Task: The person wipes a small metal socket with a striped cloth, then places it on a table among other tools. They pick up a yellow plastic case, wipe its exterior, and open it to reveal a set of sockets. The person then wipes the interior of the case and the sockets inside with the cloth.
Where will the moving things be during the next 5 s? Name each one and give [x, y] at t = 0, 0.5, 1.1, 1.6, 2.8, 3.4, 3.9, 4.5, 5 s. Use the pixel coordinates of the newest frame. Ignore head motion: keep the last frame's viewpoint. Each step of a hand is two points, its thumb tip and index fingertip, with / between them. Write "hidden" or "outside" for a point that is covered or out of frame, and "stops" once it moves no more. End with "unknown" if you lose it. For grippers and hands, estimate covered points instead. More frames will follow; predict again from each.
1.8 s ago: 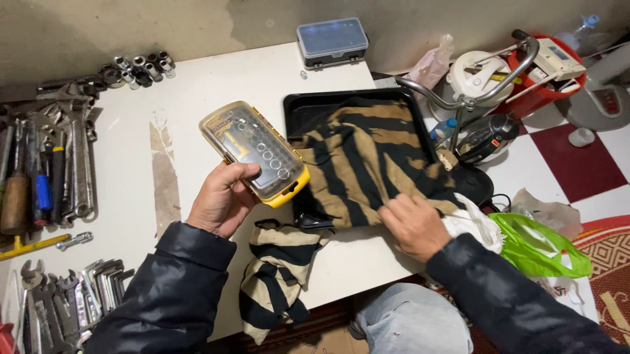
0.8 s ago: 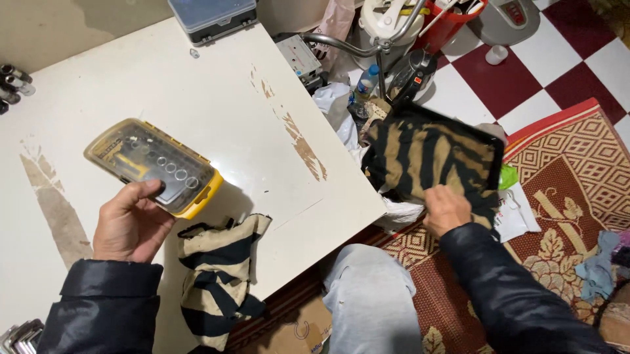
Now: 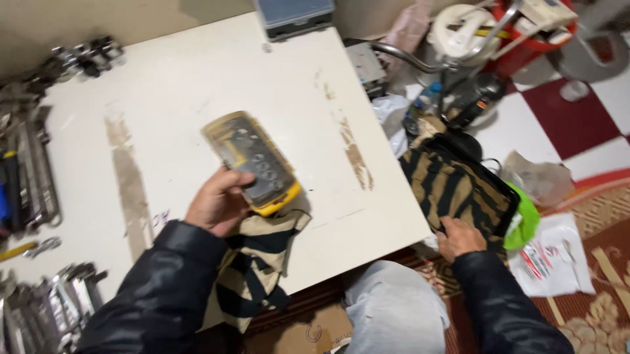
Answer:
yellow plastic socket case with clear lid: [251, 163] [266, 167] [392, 175] [416, 181] [474, 208] [424, 183] [219, 199] [181, 227] [229, 220]
small black and beige striped cloth: [261, 265] [261, 265] [261, 265] [261, 265] [261, 265] [261, 265] [261, 265] [270, 215] [215, 222]
left hand: [256, 174]/[259, 157] [267, 184]/[270, 159] [391, 193]/[393, 172] [423, 198]/[422, 181] [492, 224]/[475, 207] [428, 200]/[424, 182] [218, 211]/[213, 195] [177, 236]/[179, 220] [217, 223]/[214, 203]
right hand: [436, 234]/[441, 221] [435, 202]/[441, 188] [428, 257]/[429, 247] [468, 249]/[463, 238] [542, 207]/[513, 181] [555, 220]/[516, 208] [274, 290]/[261, 232] [278, 198]/[267, 180] [231, 232]/[208, 211]

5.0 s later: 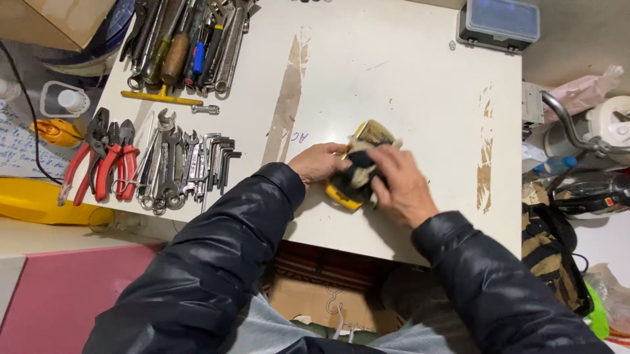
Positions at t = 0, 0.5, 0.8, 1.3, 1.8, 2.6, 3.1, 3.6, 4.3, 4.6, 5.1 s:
yellow plastic socket case with clear lid: [358, 169] [372, 148] [367, 155] [365, 159] [372, 148] [369, 156] [376, 156] [383, 160] [389, 176] [389, 178] [386, 171]
small black and beige striped cloth: [366, 162] [370, 173] [388, 123] [365, 145] [358, 180] [391, 144] [388, 191] [398, 201] [446, 197] [451, 188] [450, 189]
left hand: [352, 166]/[350, 149] [348, 189]/[349, 143] [357, 190]/[349, 147] [354, 188]/[347, 146] [346, 181]/[349, 144] [354, 189]/[349, 149] [359, 193]/[351, 157] [353, 183]/[384, 143] [356, 187]/[382, 140] [377, 186]/[374, 146] [357, 138]/[340, 150]
right hand: [375, 177]/[370, 150] [372, 182]/[369, 162] [396, 136]/[394, 114] [375, 150]/[369, 129] [366, 185]/[359, 163] [396, 155]/[401, 132] [396, 194]/[384, 177] [408, 205]/[399, 181] [451, 197]/[451, 181] [448, 194]/[458, 165] [442, 205]/[453, 166]

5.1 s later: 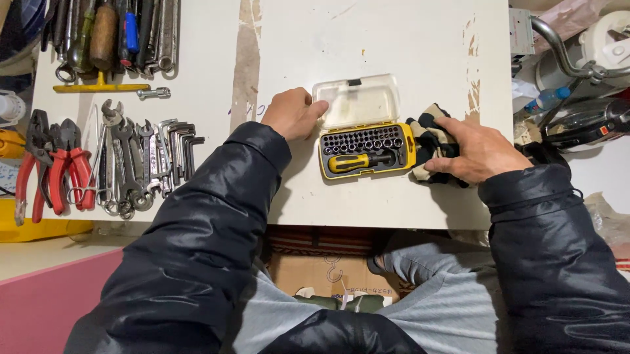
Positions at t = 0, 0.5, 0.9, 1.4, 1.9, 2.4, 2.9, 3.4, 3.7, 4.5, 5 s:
small black and beige striped cloth: [433, 146] [441, 138] [439, 138] [442, 138] [451, 130] stops
left hand: [326, 103]/[309, 119] [324, 124]/[313, 141] [321, 117]/[317, 98] [330, 131]/[316, 122] [324, 133]/[311, 122] [331, 147]/[323, 136] [341, 166]/[335, 146] [338, 167]/[335, 148] stops
right hand: [426, 165]/[435, 119] [445, 143]/[448, 109] [438, 151]/[447, 110] [440, 150]/[450, 104] [431, 162]/[430, 156] [409, 161]/[406, 150] [394, 159]/[402, 149] [396, 157]/[403, 156] [397, 158]/[404, 157] [395, 151]/[404, 155] [403, 155]/[403, 152]

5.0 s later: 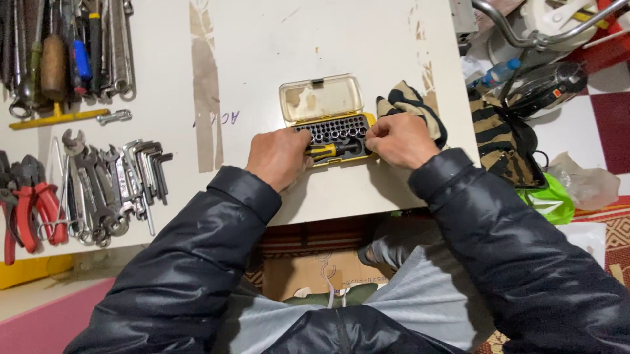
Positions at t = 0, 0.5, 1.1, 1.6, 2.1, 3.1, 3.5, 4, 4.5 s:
left hand: [306, 161]/[302, 148] [309, 164]/[304, 144] [313, 165]/[304, 145] [314, 164]/[304, 146] [311, 165]/[304, 146] [322, 171]/[317, 131] [321, 171]/[316, 133] [320, 170]/[315, 132] [346, 128]/[344, 114]
right hand: [370, 143]/[369, 140] [371, 153]/[372, 141] [370, 140]/[372, 137] [369, 142]/[371, 134] [373, 142]/[370, 132] [373, 133]/[358, 117] [370, 139]/[372, 123] [370, 130]/[373, 124] [390, 128]/[390, 123]

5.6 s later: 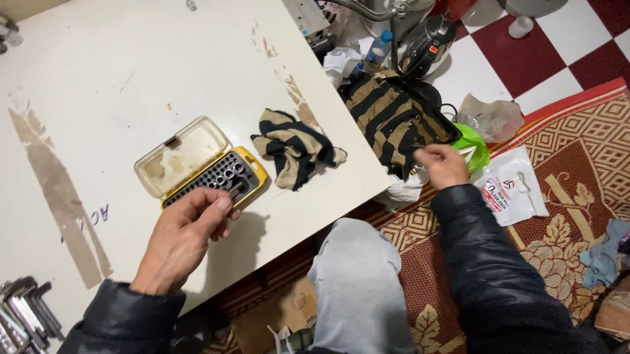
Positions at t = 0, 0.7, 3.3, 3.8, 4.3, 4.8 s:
long black and tan striped cloth: [392, 122] [394, 123] [536, 42] [461, 55] [304, 83] [179, 217]
small metal bit: [234, 195] [233, 194] [256, 201] hidden hidden hidden
left hand: [226, 199]/[233, 205] [224, 199]/[230, 206] [250, 206]/[254, 215] [242, 199]/[249, 204] [173, 195]/[193, 197] [162, 206]/[177, 220]
right hand: [415, 151]/[424, 147] [419, 151]/[424, 146] [599, 18]/[617, 6] unknown

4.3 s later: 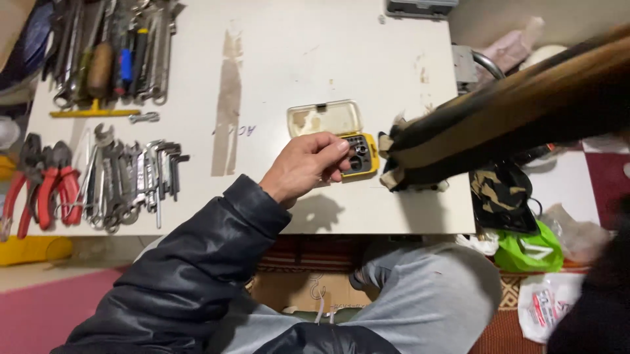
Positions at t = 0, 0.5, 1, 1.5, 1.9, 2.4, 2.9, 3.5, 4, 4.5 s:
long black and tan striped cloth: [512, 113] [335, 160] [358, 155] [351, 148] [347, 149] [347, 151] [345, 153] [353, 150] [356, 150] [359, 151]
left hand: [345, 143]/[349, 153] [327, 147]/[330, 163] [325, 147]/[327, 161] [339, 143]/[343, 161] [342, 146]/[346, 161] [341, 146]/[347, 162] [342, 149]/[351, 164] [338, 147]/[347, 160] [343, 151]/[350, 162] [343, 149]/[351, 162]
right hand: [629, 48]/[606, 39] [339, 153]/[337, 138] [384, 122]/[386, 119] [366, 130]/[369, 127] [359, 136]/[357, 131] [350, 141]/[350, 136] [353, 146]/[355, 140] [364, 135]/[364, 128] [367, 138]/[369, 128] [373, 135]/[376, 127]

